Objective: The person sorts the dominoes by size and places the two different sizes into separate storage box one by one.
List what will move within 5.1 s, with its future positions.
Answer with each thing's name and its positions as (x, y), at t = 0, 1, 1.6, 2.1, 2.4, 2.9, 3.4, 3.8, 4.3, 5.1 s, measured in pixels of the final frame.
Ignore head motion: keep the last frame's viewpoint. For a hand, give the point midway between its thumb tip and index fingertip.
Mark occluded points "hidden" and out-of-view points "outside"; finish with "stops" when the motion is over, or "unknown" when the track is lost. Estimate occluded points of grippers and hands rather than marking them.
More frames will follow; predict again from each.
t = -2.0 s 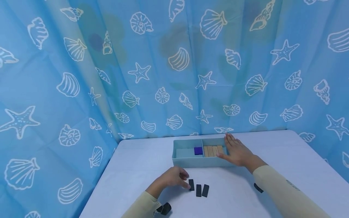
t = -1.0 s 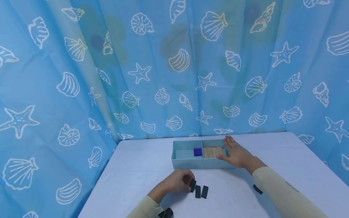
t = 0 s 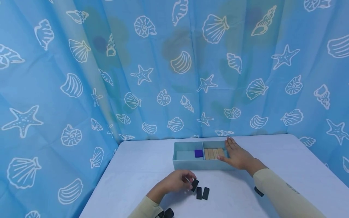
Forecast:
black domino: (195, 185) (182, 162) (184, 151) (188, 148) (191, 149) (192, 152) stops
left hand: (195, 180) (184, 158) (186, 148) (191, 145) (193, 146) (192, 148) (190, 149) (193, 152) stops

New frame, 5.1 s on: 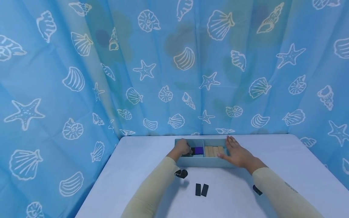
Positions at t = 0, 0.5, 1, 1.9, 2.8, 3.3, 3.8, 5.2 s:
black domino: (198, 190) (198, 190) (198, 190) (198, 190) (199, 188) (198, 187) (197, 185) (184, 165)
left hand: (193, 148) (195, 145) (196, 151) (196, 173) (202, 185) (201, 186) (200, 182) (187, 161)

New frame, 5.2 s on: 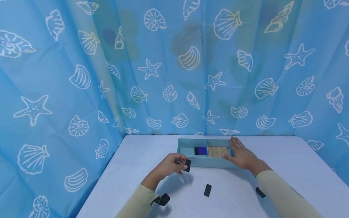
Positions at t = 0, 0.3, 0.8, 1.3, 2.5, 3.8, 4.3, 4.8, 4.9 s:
black domino: (188, 165) (185, 160) (185, 152) (186, 147) (192, 142) (193, 150) stops
left hand: (191, 161) (188, 156) (188, 149) (189, 143) (195, 139) (193, 143) stops

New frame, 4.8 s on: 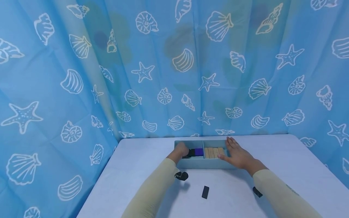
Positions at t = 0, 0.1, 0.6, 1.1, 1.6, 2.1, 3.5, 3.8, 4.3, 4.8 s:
left hand: (188, 147) (188, 147) (188, 148) (188, 148) (189, 149) (194, 147) (198, 164) (204, 177) (209, 188) (208, 189)

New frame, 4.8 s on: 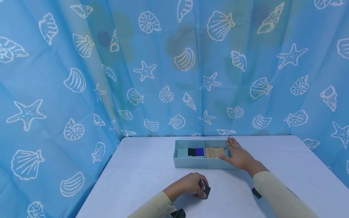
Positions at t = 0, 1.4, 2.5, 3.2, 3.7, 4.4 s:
black domino: (207, 192) (206, 189) (189, 165) (182, 152) (182, 149) (185, 145)
left hand: (208, 188) (207, 185) (191, 162) (185, 150) (185, 147) (187, 143)

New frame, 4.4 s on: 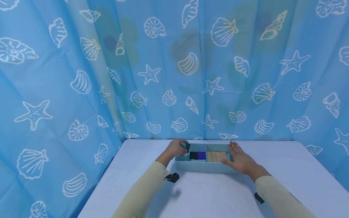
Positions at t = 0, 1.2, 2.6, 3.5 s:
black domino: (187, 148) (187, 157) (189, 156) hidden

